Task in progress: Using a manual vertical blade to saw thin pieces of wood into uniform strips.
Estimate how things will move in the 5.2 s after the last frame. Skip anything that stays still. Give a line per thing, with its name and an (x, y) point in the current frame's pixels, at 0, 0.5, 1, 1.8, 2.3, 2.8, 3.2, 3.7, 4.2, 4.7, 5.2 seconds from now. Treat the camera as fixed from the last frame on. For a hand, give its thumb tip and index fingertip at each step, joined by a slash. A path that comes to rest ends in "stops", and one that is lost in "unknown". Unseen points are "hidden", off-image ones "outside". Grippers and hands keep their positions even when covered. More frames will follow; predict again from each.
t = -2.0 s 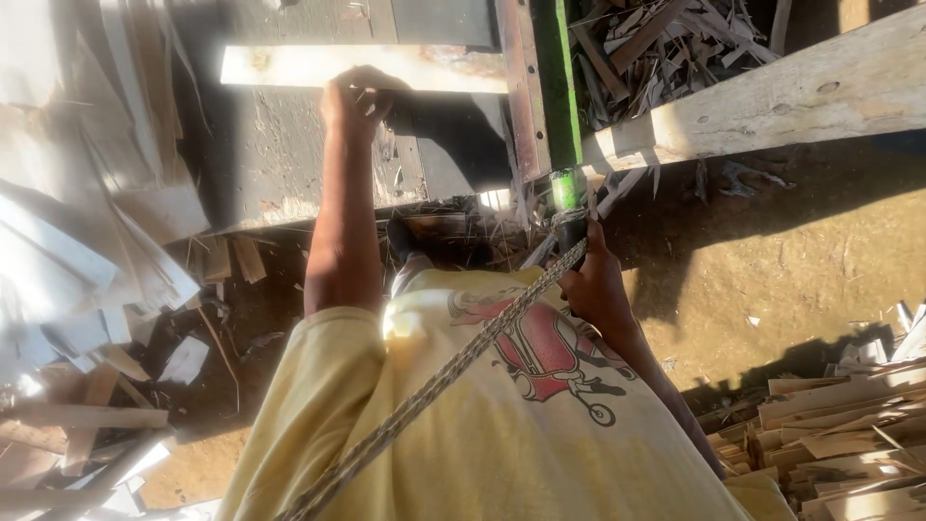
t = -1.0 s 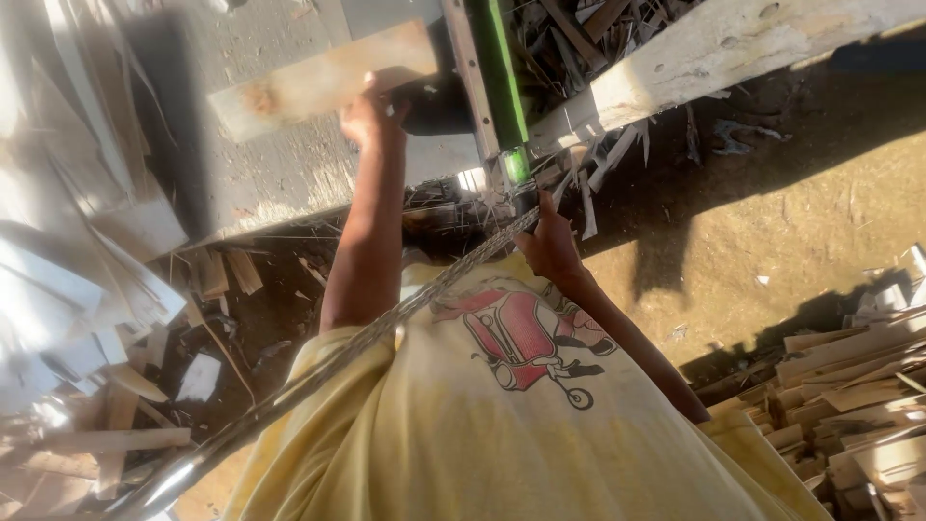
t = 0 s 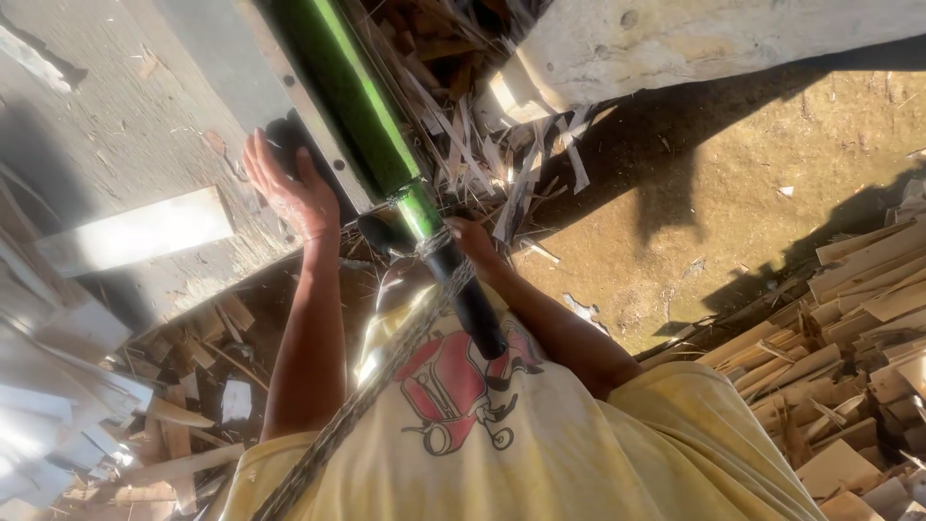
short pale wood strip with knot: (137, 233) (137, 233) (137, 233) (137, 233) (137, 233) (137, 233) (137, 233) (199, 197) (150, 241) (105, 381) (73, 416)
bunch of pale wood strips: hidden hidden hidden hidden hidden hidden hidden (88, 340) (88, 340) (137, 363) (110, 296)
left hand: (294, 150)/(252, 130) (298, 133)/(260, 115) (297, 149)/(262, 133) (330, 174)/(286, 156) (333, 184)/(291, 163) (299, 211)/(276, 192) (291, 204)/(275, 192) (225, 321)/(202, 316) (213, 357)/(195, 357) (185, 373)/(179, 380) (208, 332)/(209, 330)
right hand: (447, 226)/(436, 220) (447, 234)/(444, 230) (440, 220)/(449, 202) (462, 183)/(471, 174) (492, 250)/(491, 249) (516, 263)/(514, 252) (434, 248)/(429, 235) (305, 127)/(282, 78) (300, 153)/(288, 132) (211, 295)/(195, 270) (245, 305)/(234, 281)

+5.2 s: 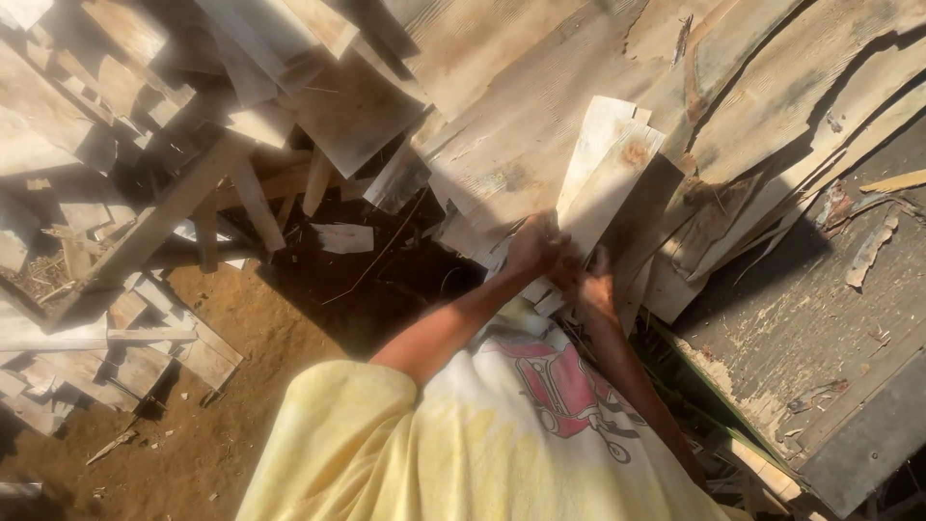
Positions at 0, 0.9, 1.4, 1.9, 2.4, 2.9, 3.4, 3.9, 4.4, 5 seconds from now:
short pale wood strip with knot: (608, 195) (92, 11) hidden hidden hidden hidden hidden hidden hidden hidden
bunch of pale wood strips: (590, 156) (80, 18) hidden hidden hidden hidden hidden hidden hidden hidden
long narrow notched veneer sheet: (709, 87) (709, 87) (709, 87) (614, 158) (618, 152) (601, 152) (594, 166) (659, 187) (676, 227) (658, 215)
left hand: (566, 236)/(551, 225) (59, 137)/(14, 68) (416, 174)/(387, 134) (490, 220)/(493, 184) (524, 187)/(519, 158) (529, 157)/(521, 125) (560, 143)/(548, 147) (647, 188)/(658, 164) (692, 198)/(679, 181) (654, 173)/(664, 165)
right hand: (572, 257)/(579, 241) (247, 160)/(241, 99) (506, 282)/(542, 271) (512, 288)/(546, 271) (525, 285)/(546, 279) (528, 275)/(534, 261) (533, 285)/(518, 279) (544, 289)/(547, 277) (588, 330)/(585, 323) (578, 331)/(589, 325)

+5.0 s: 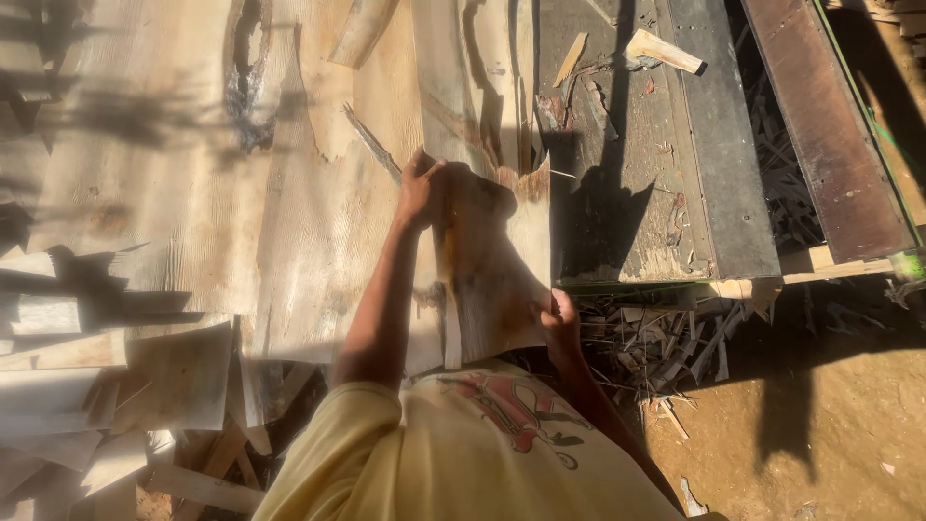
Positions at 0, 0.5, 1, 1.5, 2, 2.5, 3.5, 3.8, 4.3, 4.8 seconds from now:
green lever cutter blade: (832, 133) (832, 133) (832, 133) (832, 133) (832, 133) (832, 133) (832, 133) (832, 133) outside outside
long narrow notched veneer sheet: (485, 188) (448, 228) (450, 237) (442, 232) (419, 230) (404, 230) (683, 196) (684, 185) (682, 204) (719, 199)
left hand: (449, 163)/(450, 148) (394, 224)/(404, 229) (406, 243)/(400, 242) (395, 238)/(391, 242) (383, 237)/(384, 239) (382, 241)/(378, 221) (642, 225)/(639, 232) (638, 237)/(641, 223) (645, 219)/(640, 219) (692, 221)/(688, 207)
right hand: (536, 307)/(539, 292) (513, 320)/(512, 309) (515, 317)/(510, 303) (510, 311)/(509, 304) (493, 332)/(489, 316) (496, 341)/(491, 327) (701, 343)/(697, 327) (845, 322)/(818, 308) (882, 296)/(876, 275) (901, 299)/(892, 276)

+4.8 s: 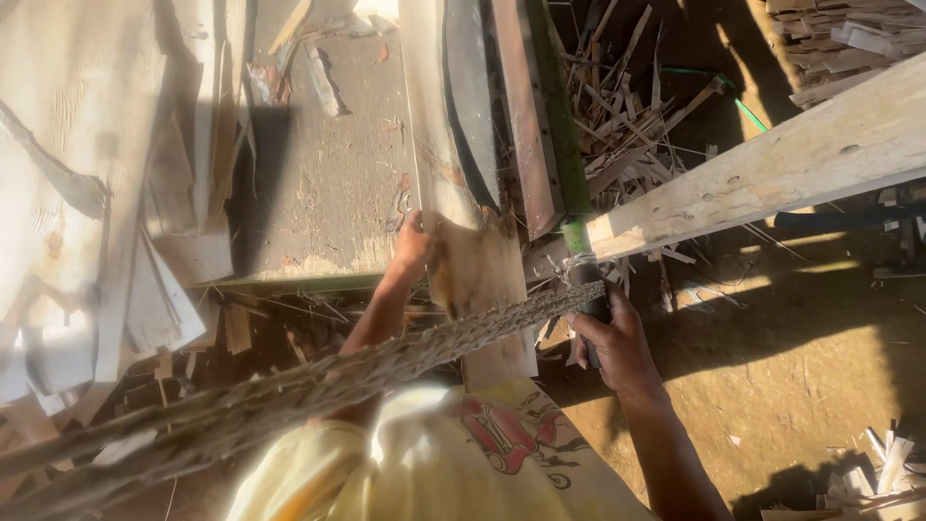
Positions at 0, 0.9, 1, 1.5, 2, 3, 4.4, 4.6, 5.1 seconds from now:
green lever cutter blade: (538, 123) (530, 146) (525, 146) (514, 176) (526, 166) (543, 224) stops
long narrow notched veneer sheet: (456, 203) (465, 168) (463, 168) (466, 184) (439, 214) (463, 249) (441, 234) (440, 238) (451, 269)
left hand: (442, 230)/(439, 214) (439, 148)/(437, 134) (436, 145)/(435, 132) (431, 140)/(431, 126) (412, 209)/(415, 206) (423, 208)/(430, 207) (417, 257)/(410, 241) (413, 267)/(414, 262) (387, 221)/(391, 211)
right hand: (572, 314)/(575, 284) (545, 318)/(559, 282) (545, 319)/(558, 282) (526, 323)/(539, 296) (554, 330)/(558, 308) (495, 338)/(512, 325) (458, 346)/(457, 300) (464, 355)/(452, 313) (541, 392)/(522, 362)

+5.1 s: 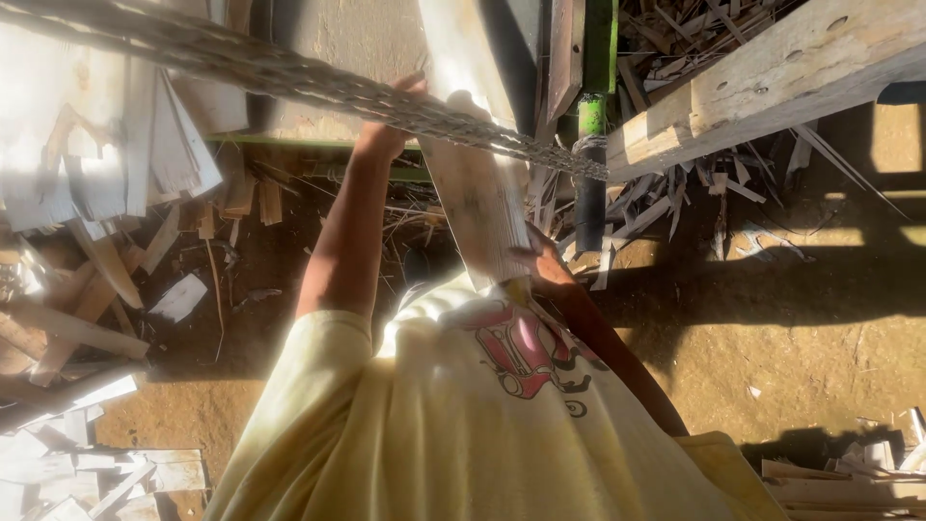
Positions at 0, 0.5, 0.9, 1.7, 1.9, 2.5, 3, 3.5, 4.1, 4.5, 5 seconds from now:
long narrow notched veneer sheet: (475, 145) (473, 151) (418, 136) outside outside hidden hidden hidden hidden hidden hidden
wide veneer sheet with bark streak: (72, 101) (72, 101) (72, 101) (72, 101) (72, 101) (72, 101) (72, 101) (15, 152) (26, 91) outside (4, 86)
left hand: (418, 92)/(425, 85) (451, 92)/(448, 84) (392, 91)/(384, 71) outside outside (250, 260)/(241, 240) (208, 247)/(195, 235) (22, 243)/outside (24, 251)/(35, 255) (12, 262)/(17, 263) (134, 253)/(148, 244)
right hand: (546, 290)/(531, 252) (522, 302)/(522, 264) (527, 279)/(531, 273) (108, 397)/(113, 375) (186, 440)/(196, 444) (346, 281)/(338, 281) (308, 271)/(311, 272) (154, 210)/(164, 201) (185, 175)/(205, 158) (163, 135)/(212, 114) (122, 99)/(138, 78)

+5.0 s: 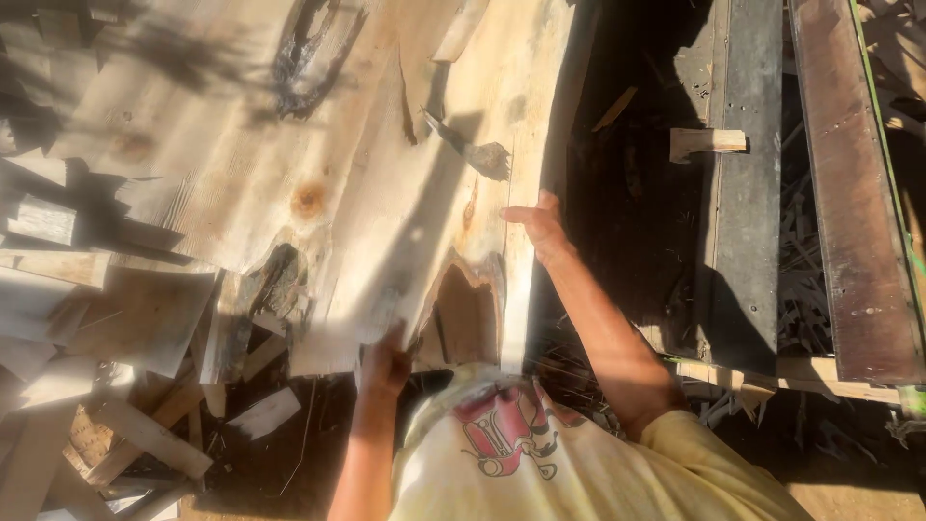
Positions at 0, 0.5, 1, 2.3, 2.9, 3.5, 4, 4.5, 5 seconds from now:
wide veneer sheet with bark streak: (441, 181) (511, 197) (428, 195) (447, 61) stops
L-shaped wood offcut: (706, 142) (706, 142) (706, 142) (706, 142) (706, 142) (706, 142) (706, 142) (706, 125) (696, 100)
thin yellow wood sliver: (615, 109) hidden hidden (542, 158) (595, 184) (543, 176) (545, 213) hidden hidden
gray bark strip: (632, 166) (632, 166) (632, 166) (632, 166) (632, 166) (550, 146) (532, 198) hidden hidden
reddish bark scrap: (592, 143) (592, 143) (592, 143) (592, 143) (592, 143) (547, 150) (527, 189) hidden hidden
left hand: (395, 326)/(394, 316) (442, 342)/(452, 345) (354, 349)/(350, 350) (502, 189)/(490, 154) (511, 193)/(498, 152) (501, 193)/(485, 156) (502, 187)/(487, 148) (510, 182)/(494, 143) (502, 175)/(486, 137)
right hand: (505, 212)/(510, 194) (567, 272)/(580, 258) (480, 275)/(483, 268) (547, 167)/(549, 163) (583, 170)/(586, 165) (516, 191)/(540, 170) (543, 189)/(566, 179) (603, 178)/(647, 168) (645, 189)/(659, 166)

